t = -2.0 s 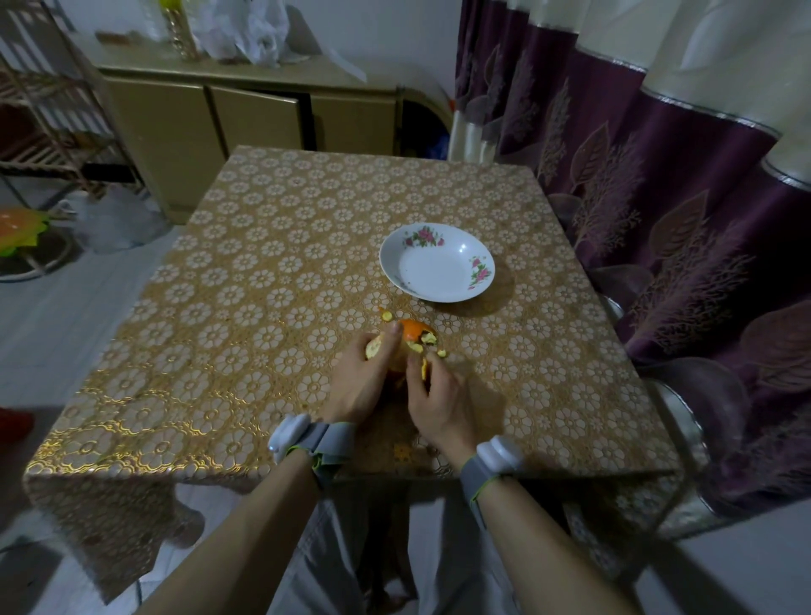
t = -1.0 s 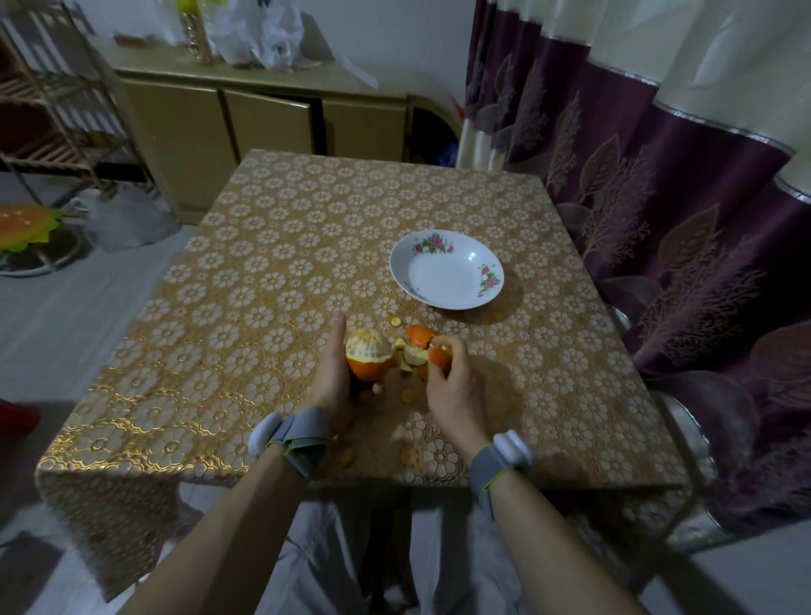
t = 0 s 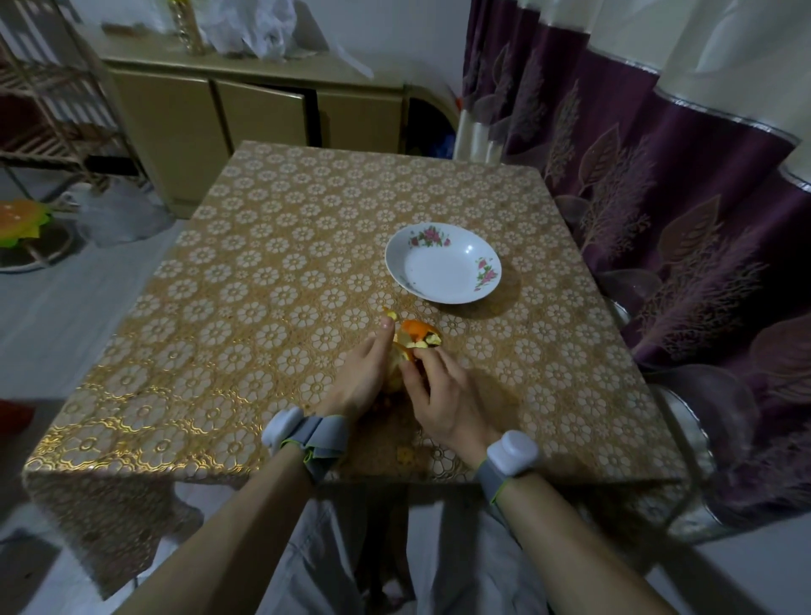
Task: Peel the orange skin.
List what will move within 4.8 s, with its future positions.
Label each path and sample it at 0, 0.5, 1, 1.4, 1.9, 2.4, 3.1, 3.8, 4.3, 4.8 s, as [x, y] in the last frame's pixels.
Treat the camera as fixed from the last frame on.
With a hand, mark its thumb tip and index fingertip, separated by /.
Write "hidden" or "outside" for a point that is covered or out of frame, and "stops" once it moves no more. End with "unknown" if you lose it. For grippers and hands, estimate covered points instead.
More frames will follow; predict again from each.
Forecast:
partly peeled orange: [394, 369] [401, 366] [401, 365] [401, 365] [408, 367] [401, 365] [393, 361] [408, 364] [404, 362] [418, 364]
left hand: [390, 312]/[393, 326] [399, 317]/[397, 339] [405, 322]/[397, 346] [404, 321]/[396, 344] [415, 326]/[398, 345] [399, 318]/[396, 337] [383, 317]/[388, 327] [415, 336]/[399, 342] [406, 330]/[403, 338] [419, 333]/[418, 340]
right hand: [405, 361]/[407, 358] [414, 357]/[415, 366] [420, 360]/[424, 377] [421, 360]/[422, 381] [426, 365]/[427, 370] [420, 358]/[414, 373] [412, 348]/[402, 369] [434, 351]/[426, 364] [428, 350]/[418, 367] [449, 349]/[436, 365]

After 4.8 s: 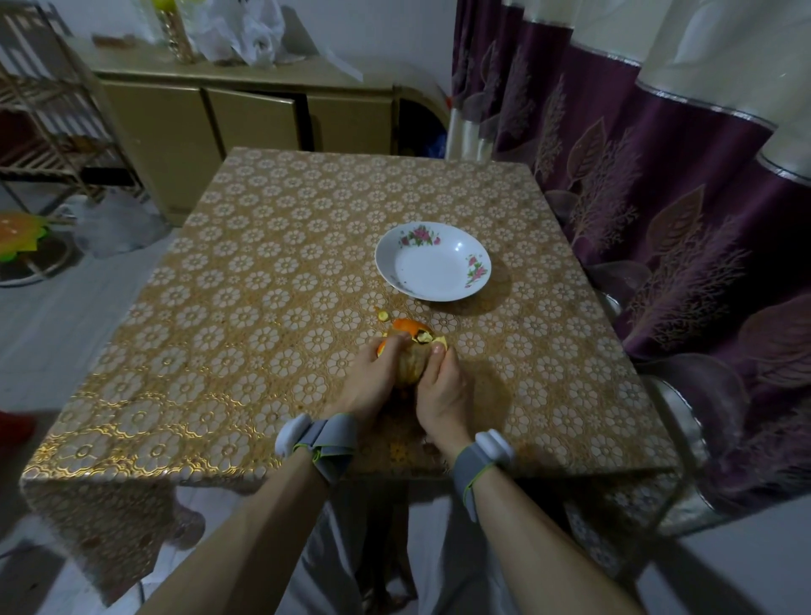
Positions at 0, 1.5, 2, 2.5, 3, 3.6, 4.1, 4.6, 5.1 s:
partly peeled orange: [408, 361] [376, 361] [383, 369] [391, 372] [389, 370] [393, 367] [396, 365] [392, 363] [401, 364]
left hand: [408, 331]/[407, 338] [368, 327]/[393, 357] [389, 324]/[399, 361] [400, 337]/[385, 349] [398, 332]/[380, 341] [405, 332]/[383, 342] [407, 331]/[387, 344] [403, 319]/[396, 330] [406, 328]/[390, 340]
right hand: [438, 345]/[426, 362] [438, 331]/[434, 350] [395, 357]/[401, 366] [402, 366]/[403, 368] [403, 360]/[403, 375] [414, 358]/[412, 372] [413, 361]/[411, 361] [413, 349]/[403, 362] [423, 355]/[421, 366]

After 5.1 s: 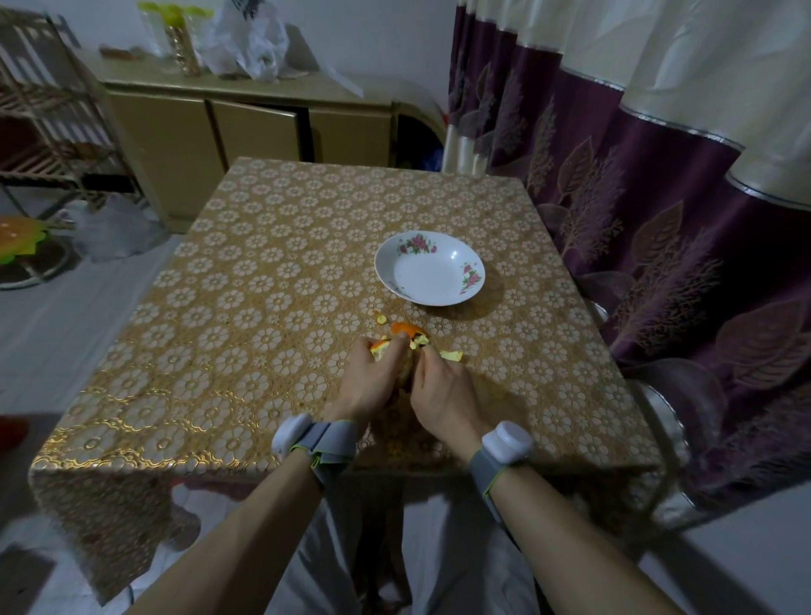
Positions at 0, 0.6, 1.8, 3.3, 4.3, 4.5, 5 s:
partly peeled orange: [399, 364] [391, 363] [385, 355] [420, 360] [417, 356] stops
left hand: [404, 329]/[389, 341] [386, 318]/[393, 333] [383, 328]/[398, 355] [414, 310]/[426, 343] [419, 315]/[427, 347] [426, 310]/[427, 340] [419, 323]/[421, 349]
right hand: [420, 355]/[418, 366] [406, 351]/[412, 370] [416, 347]/[413, 321] [459, 310]/[434, 341] [455, 306]/[431, 339] [458, 308]/[433, 342] [481, 311]/[457, 332]

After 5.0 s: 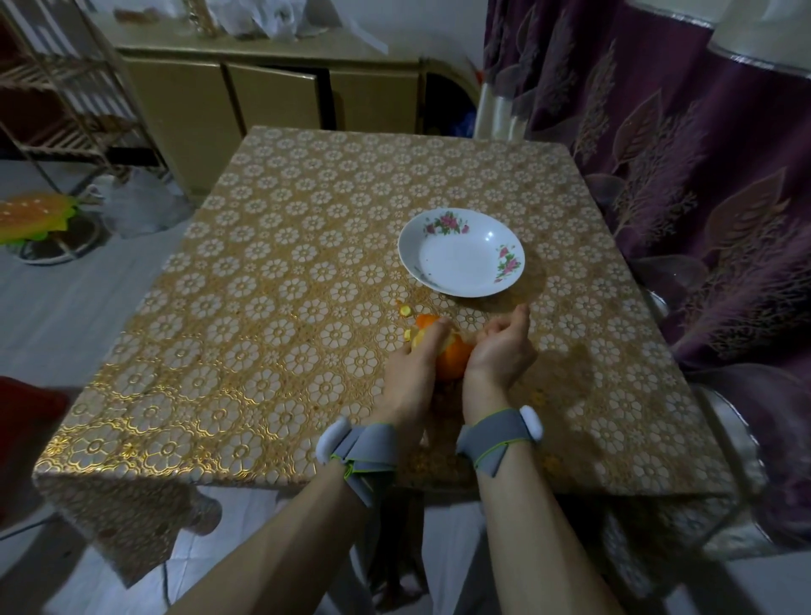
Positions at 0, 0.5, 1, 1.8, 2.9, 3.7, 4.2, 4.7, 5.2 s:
partly peeled orange: [446, 354] [398, 336] [406, 337] [427, 352] [431, 356] [407, 342] stops
left hand: [448, 321]/[450, 348] [396, 305]/[404, 322] [404, 310]/[416, 316] [423, 299]/[450, 348] [431, 318]/[434, 327] [404, 300]/[424, 322] [423, 314]/[414, 320] [411, 301]/[399, 310] [418, 318]/[407, 323]
right hand: [522, 307]/[494, 333] [513, 286]/[489, 336] [449, 320]/[457, 319] [449, 312]/[445, 332] [483, 301]/[453, 323] [434, 339]/[433, 370] [433, 351]/[433, 358] [428, 345]/[419, 352] [427, 353]/[418, 351]

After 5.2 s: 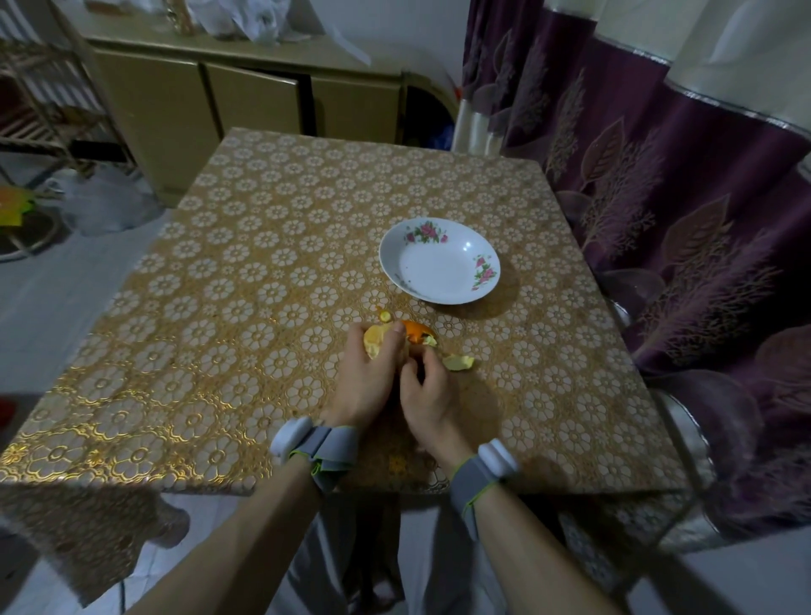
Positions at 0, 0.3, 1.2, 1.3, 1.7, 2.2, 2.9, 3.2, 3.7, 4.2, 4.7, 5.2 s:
partly peeled orange: [384, 345] [385, 343] [383, 343] [384, 344] [388, 340] [383, 349] [400, 345] [430, 347] [433, 361] [398, 360] [393, 370] [402, 371]
left hand: [398, 323]/[388, 328] [399, 324]/[386, 327] [389, 318]/[383, 326] [393, 318]/[382, 324] [397, 306]/[390, 317] [408, 335]/[390, 343] [394, 339]/[389, 329] [424, 349]/[416, 331] [442, 349]/[416, 358] [382, 301]/[398, 331] [373, 317]/[404, 341] [396, 325]/[410, 346]
right hand: [407, 357]/[398, 355] [410, 356]/[398, 353] [409, 356]/[399, 352] [410, 359]/[404, 346] [414, 352]/[397, 351] [419, 352]/[410, 368] [445, 333]/[422, 355] [453, 333]/[437, 327] [457, 343]/[441, 329] [409, 351]/[413, 353] [403, 360]/[413, 381] [416, 370]/[420, 381]

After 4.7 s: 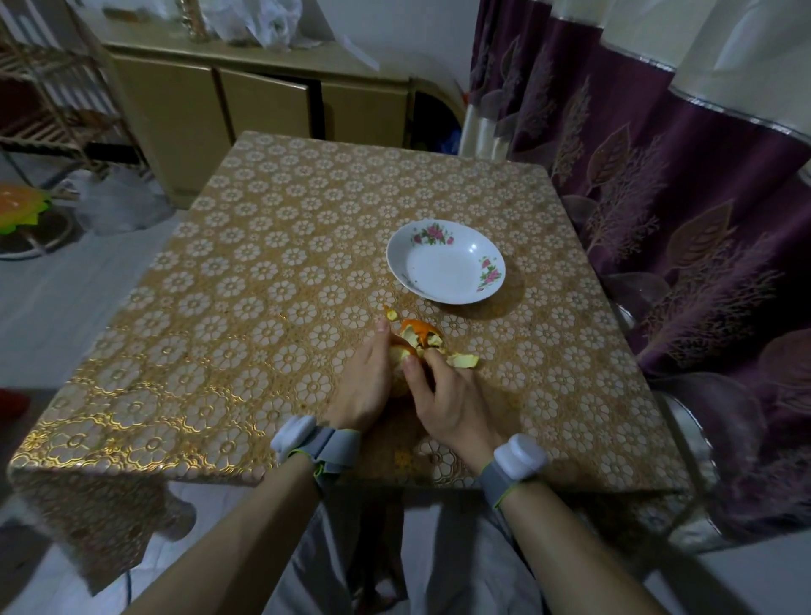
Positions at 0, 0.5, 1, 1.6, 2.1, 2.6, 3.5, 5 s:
partly peeled orange: [399, 366] [408, 368] [403, 368] [397, 364] [390, 362] [379, 356] [411, 353] [401, 350]
left hand: [381, 314]/[410, 339] [403, 323]/[416, 344] [398, 320]/[402, 326] [390, 317]/[408, 334] [388, 317]/[406, 345] [386, 322]/[388, 340] [416, 328]/[419, 330] [408, 321]/[410, 326]
right hand: [410, 356]/[419, 378] [421, 367]/[426, 378] [423, 356]/[419, 371] [419, 353]/[413, 379] [444, 354]/[432, 380] [435, 346]/[441, 323] [429, 358]/[420, 374] [425, 351]/[421, 376]

